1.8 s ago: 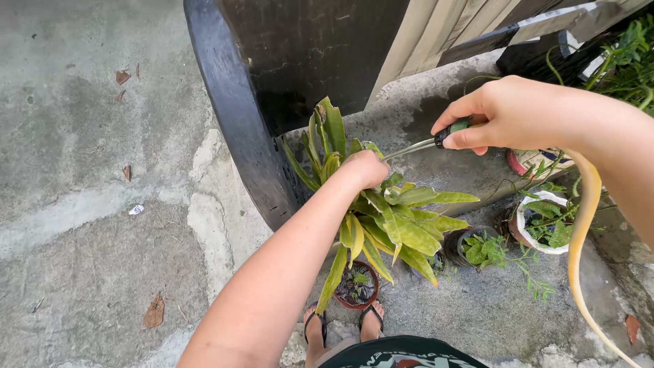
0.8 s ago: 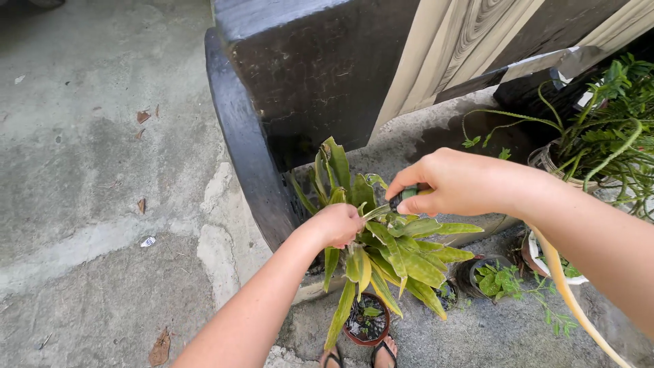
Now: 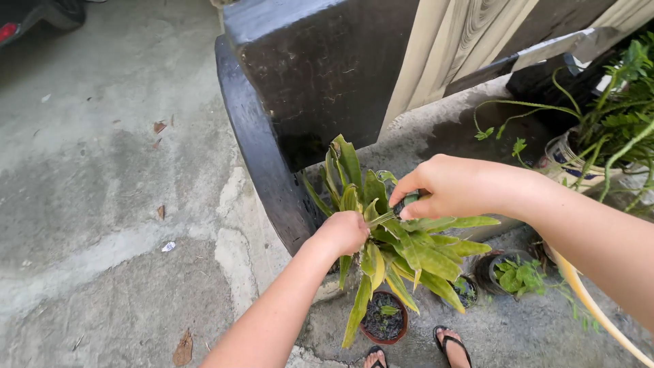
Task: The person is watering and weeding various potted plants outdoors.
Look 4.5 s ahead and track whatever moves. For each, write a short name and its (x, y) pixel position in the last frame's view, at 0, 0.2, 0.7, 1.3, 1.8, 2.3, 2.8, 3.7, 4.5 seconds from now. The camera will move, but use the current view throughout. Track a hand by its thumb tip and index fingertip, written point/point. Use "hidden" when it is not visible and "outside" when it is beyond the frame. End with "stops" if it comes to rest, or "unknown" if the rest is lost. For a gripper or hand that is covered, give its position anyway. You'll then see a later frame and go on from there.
yellow garden hose with green-black nozzle: (574, 281) (567, 262) (582, 215) (604, 222) (615, 232) (587, 202) (574, 213) (598, 293) (609, 328)
left hand: (367, 232)/(361, 235) (368, 230)/(365, 233) (370, 191)/(362, 192) (396, 237)/(392, 236) (412, 233)/(403, 229) (375, 162)/(367, 173) (365, 171)/(352, 179) (402, 190)/(392, 197) (399, 200)/(386, 208)
right hand: (403, 217)/(393, 202) (408, 201)/(397, 187) (424, 173)/(406, 161) (459, 211)/(438, 201) (474, 201)/(461, 188) (419, 143)/(408, 133) (428, 145)/(425, 136) (451, 173)/(446, 159) (468, 201)/(464, 184)

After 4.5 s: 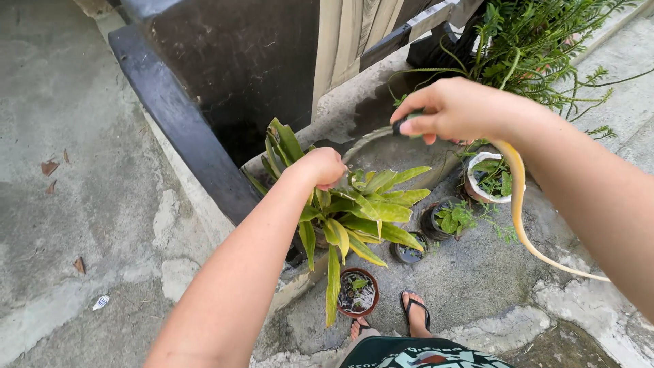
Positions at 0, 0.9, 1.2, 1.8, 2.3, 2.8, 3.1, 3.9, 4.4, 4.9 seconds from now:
yellow garden hose with green-black nozzle: (517, 204) (532, 197) (520, 200) (509, 216) (556, 226) (578, 252) (588, 257) (598, 238) (611, 235) (552, 185)
left hand: (347, 169)/(338, 180) (355, 163)/(347, 168) (356, 156)/(348, 161) (362, 174)/(358, 173) (372, 191)/(367, 187) (402, 201)/(379, 195) (390, 215)/(381, 204) (409, 188)/(395, 174) (411, 160)/(401, 163) (377, 147)/(369, 156)
right hand: (398, 142)/(392, 132) (410, 135)/(408, 123) (409, 123)/(402, 115) (408, 166)/(404, 159) (452, 178)/(439, 169) (471, 208)/(456, 196) (475, 215)/(456, 200) (482, 176)/(468, 164) (499, 152)/(483, 138) (430, 128)/(418, 118)

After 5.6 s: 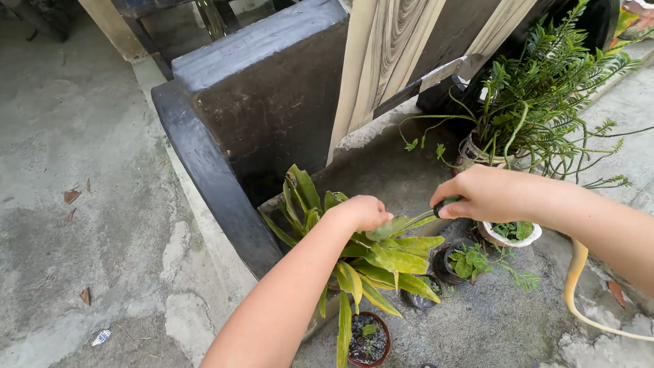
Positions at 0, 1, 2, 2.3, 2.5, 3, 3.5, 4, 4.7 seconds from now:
yellow garden hose with green-black nozzle: (576, 266) (537, 290) (516, 227) (512, 217) (535, 232) (537, 223) (559, 232) (623, 272) (606, 260)
left hand: (391, 219)/(383, 218) (337, 269)/(337, 281) (285, 240)/(285, 244) (300, 222)/(279, 211) (312, 223)/(293, 215) (306, 207)/(286, 212) (364, 224)/(352, 229) (379, 245)/(371, 251) (375, 229)/(368, 240)
right hand: (444, 216)/(433, 203) (391, 251)/(378, 232) (364, 190)/(350, 181) (385, 161)/(373, 152) (388, 205)/(369, 190) (374, 159)/(358, 151) (420, 188)/(405, 179) (461, 213)/(445, 203) (456, 215)/(439, 198)

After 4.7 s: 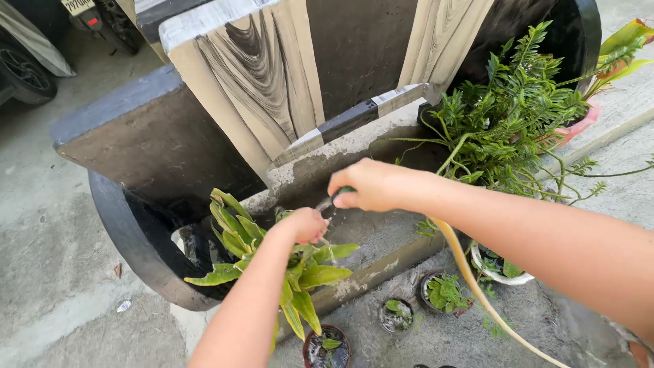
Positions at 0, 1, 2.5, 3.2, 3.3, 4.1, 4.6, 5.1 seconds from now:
yellow garden hose with green-black nozzle: (461, 261) (393, 208) (399, 349) (469, 311) (492, 319) outside outside outside
left hand: (327, 225)/(322, 233) (255, 186)/(251, 191) (261, 258)/(262, 269) (313, 187)/(308, 201) (318, 185)/(315, 196) (393, 220)/(382, 229) (647, 284)/(635, 278) outside
right hand: (339, 210)/(333, 197) (251, 148)/(251, 146) (252, 261)/(253, 244) (310, 191)/(312, 174) (321, 198)/(322, 182) (437, 218)/(438, 204) outside outside

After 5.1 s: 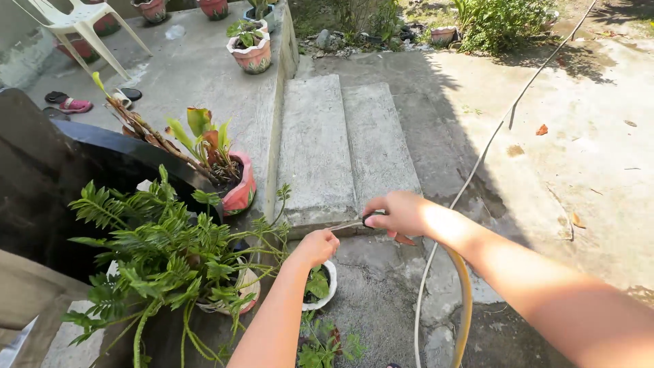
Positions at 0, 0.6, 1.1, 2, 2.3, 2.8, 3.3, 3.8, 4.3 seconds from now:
yellow garden hose with green-black nozzle: (466, 296) (448, 234) (454, 256) (408, 256) (402, 249) (396, 253) (401, 224) (407, 190) (400, 184)
left hand: (338, 240)/(335, 243) (353, 219)/(354, 224) (364, 257)/(367, 262) (356, 258)/(357, 263) (354, 254)/(357, 257) (344, 257)/(350, 261) (343, 230)/(341, 234) (338, 195)/(336, 198) (330, 183)/(327, 186)
right hand: (370, 224)/(368, 215) (370, 196)/(367, 192) (380, 232)/(381, 231) (377, 244)/(377, 239) (366, 236)/(363, 233) (367, 238)/(366, 235) (340, 205)/(340, 205) (348, 170)/(347, 172) (342, 164)/(341, 166)

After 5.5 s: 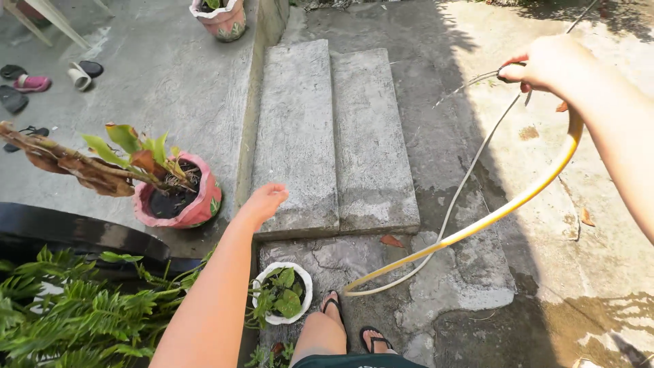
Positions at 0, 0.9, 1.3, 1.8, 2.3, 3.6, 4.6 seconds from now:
yellow garden hose with green-black nozzle: (516, 202) (405, 21) outside outside outside outside (95, 36)
left hand: (288, 192)/(286, 189) (286, 65)/(286, 71) (264, 39)/(266, 45) (232, 21)/(235, 28) (177, 23)/(181, 30) outside (94, 32)/(97, 37)

